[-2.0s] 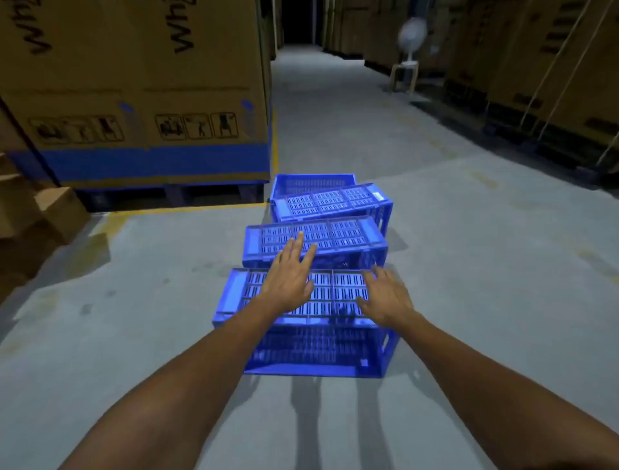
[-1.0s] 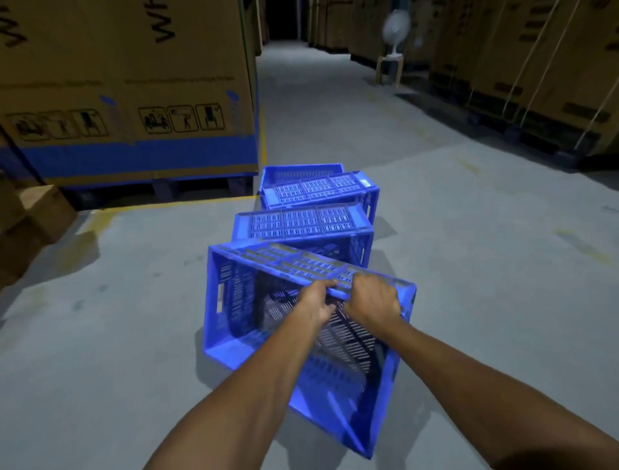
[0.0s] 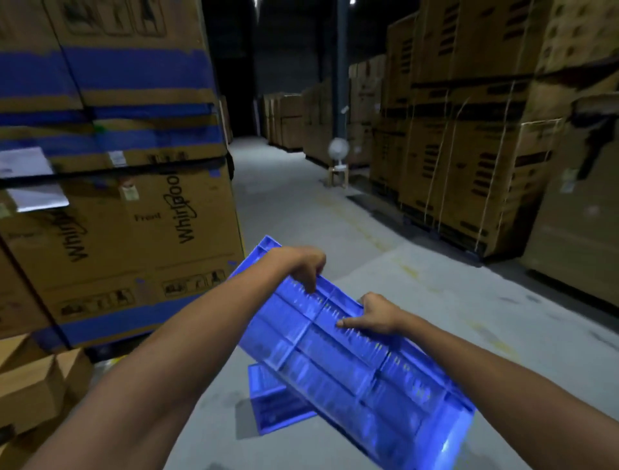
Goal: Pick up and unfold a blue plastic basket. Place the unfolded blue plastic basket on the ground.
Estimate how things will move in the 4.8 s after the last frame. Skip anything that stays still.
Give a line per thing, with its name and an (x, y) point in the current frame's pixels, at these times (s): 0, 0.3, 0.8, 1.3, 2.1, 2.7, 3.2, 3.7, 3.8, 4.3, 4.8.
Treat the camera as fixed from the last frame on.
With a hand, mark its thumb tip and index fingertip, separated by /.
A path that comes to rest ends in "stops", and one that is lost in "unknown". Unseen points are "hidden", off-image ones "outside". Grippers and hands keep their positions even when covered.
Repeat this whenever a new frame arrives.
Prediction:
blue plastic basket: (353, 359) (376, 355) (511, 303) (535, 251) (556, 184) outside outside outside outside (616, 255) (597, 310)
left hand: (309, 292)/(307, 280) (342, 309)/(351, 289) (496, 277)/(487, 256) (519, 237)/(514, 225) (544, 184)/(541, 176) (608, 170)/(603, 164) (613, 171)/(611, 165) (605, 183)/(606, 177) (607, 190)/(608, 186) (597, 254)/(597, 252) (581, 307)/(581, 305)
right hand: (336, 326)/(359, 329) (363, 313)/(385, 314) (494, 276)/(521, 273) (547, 249)/(572, 244) (566, 187)/(579, 182) outside outside outside outside (616, 261)/outside (598, 315)/(603, 316)

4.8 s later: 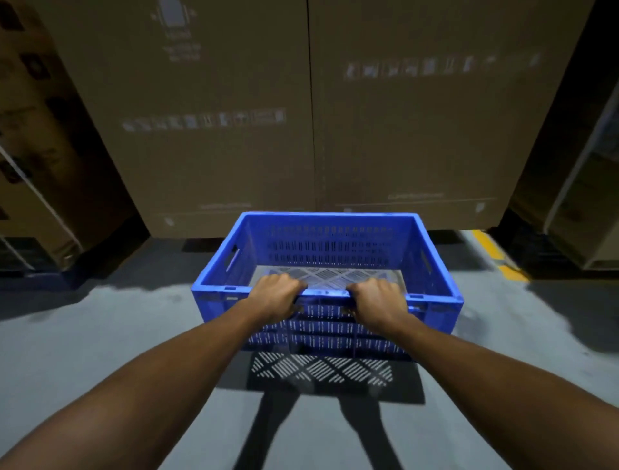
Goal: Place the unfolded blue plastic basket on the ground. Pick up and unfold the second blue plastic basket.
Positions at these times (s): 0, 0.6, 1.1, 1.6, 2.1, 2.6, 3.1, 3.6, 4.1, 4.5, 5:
blue plastic basket: (327, 283) (327, 307) (325, 307) (315, 306) stops
left hand: (300, 302)/(295, 294) (302, 337)/(298, 327) (304, 342)/(299, 320) (319, 273)/(306, 230) unknown
right hand: (343, 302)/(350, 295) (343, 333)/(348, 325) (343, 343)/(348, 325) (347, 294)/(353, 242) unknown

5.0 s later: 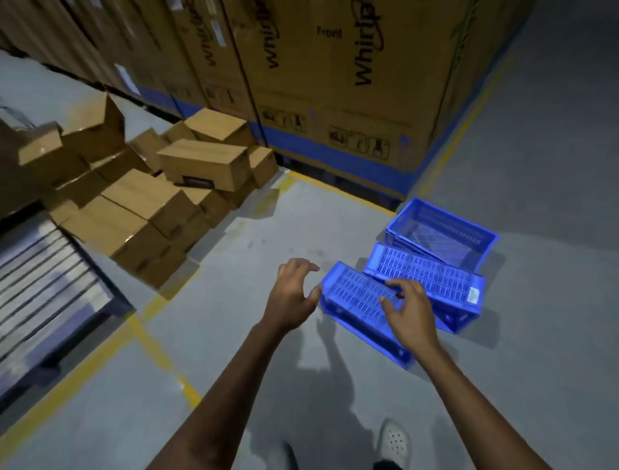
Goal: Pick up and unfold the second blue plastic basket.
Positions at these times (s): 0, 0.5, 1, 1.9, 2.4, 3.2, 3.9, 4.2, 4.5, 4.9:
blue plastic basket: (370, 313) (370, 313) (370, 313) (366, 324) (339, 349) (313, 319) (307, 241) (299, 275) (331, 305) (513, 380)
left hand: (317, 287)/(315, 273) (298, 268)/(304, 258) (324, 291)/(327, 275) (340, 306)/(359, 298) (334, 299)/(351, 288) (350, 246)/(347, 245) (312, 200)/(313, 194) (319, 221)/(328, 229) (368, 245)/(375, 235) (530, 372)/(556, 319)
right hand: (381, 300)/(385, 287) (356, 314)/(371, 301) (355, 318)/(365, 304) (372, 330)/(374, 314) (364, 331)/(370, 323) (327, 249)/(347, 258) (324, 228)/(364, 184) (311, 274)/(350, 280) (347, 297)/(403, 312) outside

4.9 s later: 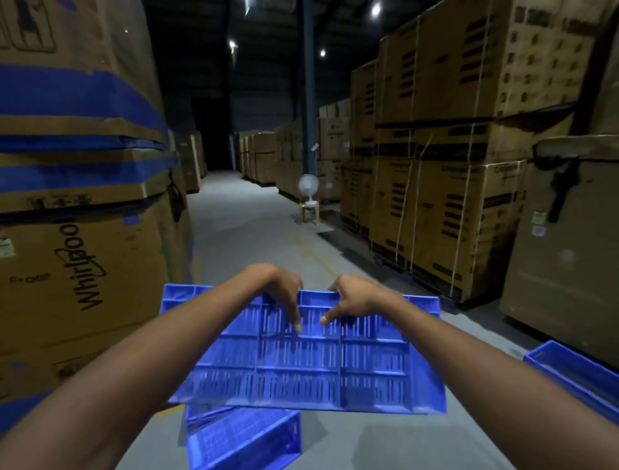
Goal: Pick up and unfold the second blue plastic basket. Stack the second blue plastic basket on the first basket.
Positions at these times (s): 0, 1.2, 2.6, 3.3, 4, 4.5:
blue plastic basket: (305, 349) (435, 258) (532, 240) (521, 301) (520, 321) (532, 327)
left hand: (300, 331)/(295, 316) (436, 241)/(437, 238) (526, 244)/(525, 240) (516, 306)/(515, 303) (515, 327)/(514, 324) (526, 334)/(526, 333)
right hand: (321, 322)/(334, 311) (446, 242)/(461, 244) (547, 251)/(552, 249) (534, 314)/(535, 313) (530, 336)/(531, 335) (546, 344)/(548, 341)

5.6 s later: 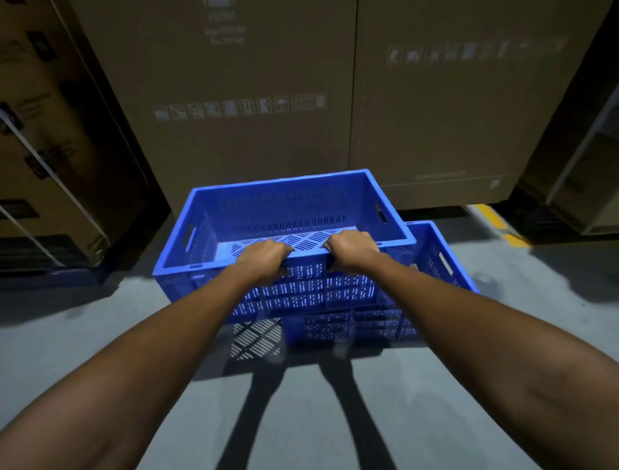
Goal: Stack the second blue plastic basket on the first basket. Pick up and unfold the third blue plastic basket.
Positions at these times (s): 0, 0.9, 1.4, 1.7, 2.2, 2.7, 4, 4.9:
blue plastic basket: (285, 250) (346, 239) (385, 235) (395, 234) (395, 238) (378, 237) stops
left hand: (287, 269)/(281, 263) (338, 258)/(337, 253) (374, 255)/(374, 252) (379, 257)/(380, 254) (381, 262)/(383, 237) (387, 283)/(393, 236) unknown
right hand: (328, 267)/(334, 257) (381, 260)/(392, 253) (419, 260)/(427, 250) (428, 259)/(438, 251) (426, 261)/(418, 239) (421, 285)/(430, 232) unknown

